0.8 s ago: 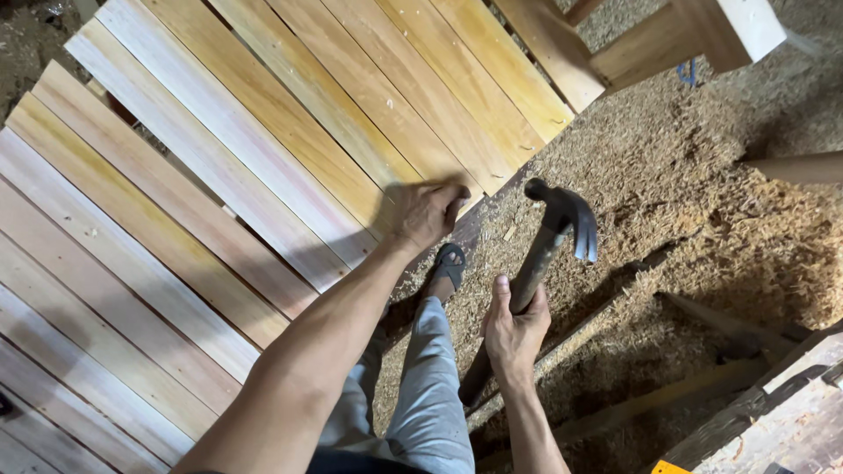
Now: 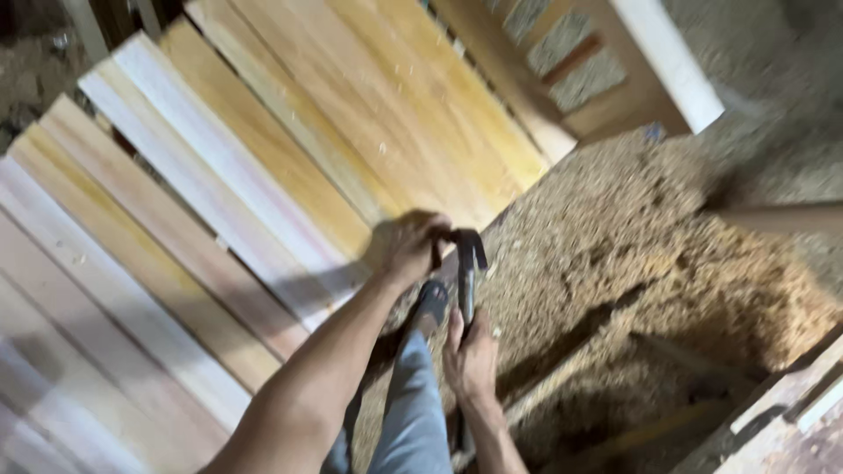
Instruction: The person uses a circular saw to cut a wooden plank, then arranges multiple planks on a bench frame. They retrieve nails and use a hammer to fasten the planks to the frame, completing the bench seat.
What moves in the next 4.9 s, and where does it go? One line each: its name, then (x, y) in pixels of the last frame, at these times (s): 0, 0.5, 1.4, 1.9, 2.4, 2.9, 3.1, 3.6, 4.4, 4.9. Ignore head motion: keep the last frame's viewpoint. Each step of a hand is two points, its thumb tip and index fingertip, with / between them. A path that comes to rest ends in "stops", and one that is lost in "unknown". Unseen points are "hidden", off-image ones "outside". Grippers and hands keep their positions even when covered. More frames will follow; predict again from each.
claw hammer: (466, 300) (492, 285) (472, 327) (449, 330) (469, 310) (458, 324) (462, 335) (460, 322) (456, 378) (432, 365)
left hand: (448, 233)/(441, 243) (442, 293)/(471, 290) (427, 249)/(430, 258) (428, 255)/(432, 258) (379, 240)/(405, 248) (383, 294)/(397, 297) (408, 342)/(411, 336) (398, 241)/(399, 239) (404, 275)/(409, 279) (401, 276)/(410, 280)
right hand: (458, 312)/(463, 317) (454, 313)/(473, 313) (453, 338)/(449, 353) (434, 342)/(439, 348) (431, 333)/(443, 337) (413, 338)/(427, 333) (413, 344)/(425, 342) (468, 323)/(445, 331) (445, 385)/(432, 400) (416, 386)/(417, 393)

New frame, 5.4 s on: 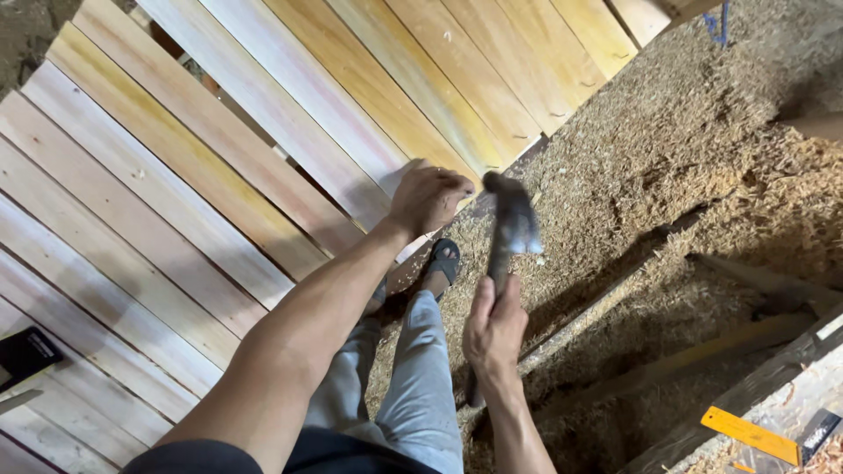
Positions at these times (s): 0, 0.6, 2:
left hand: (464, 190)/(468, 193) (450, 164)/(467, 157) (427, 267)/(436, 263)
right hand: (488, 277)/(483, 288) (484, 270)/(486, 281) (445, 268)/(464, 272)

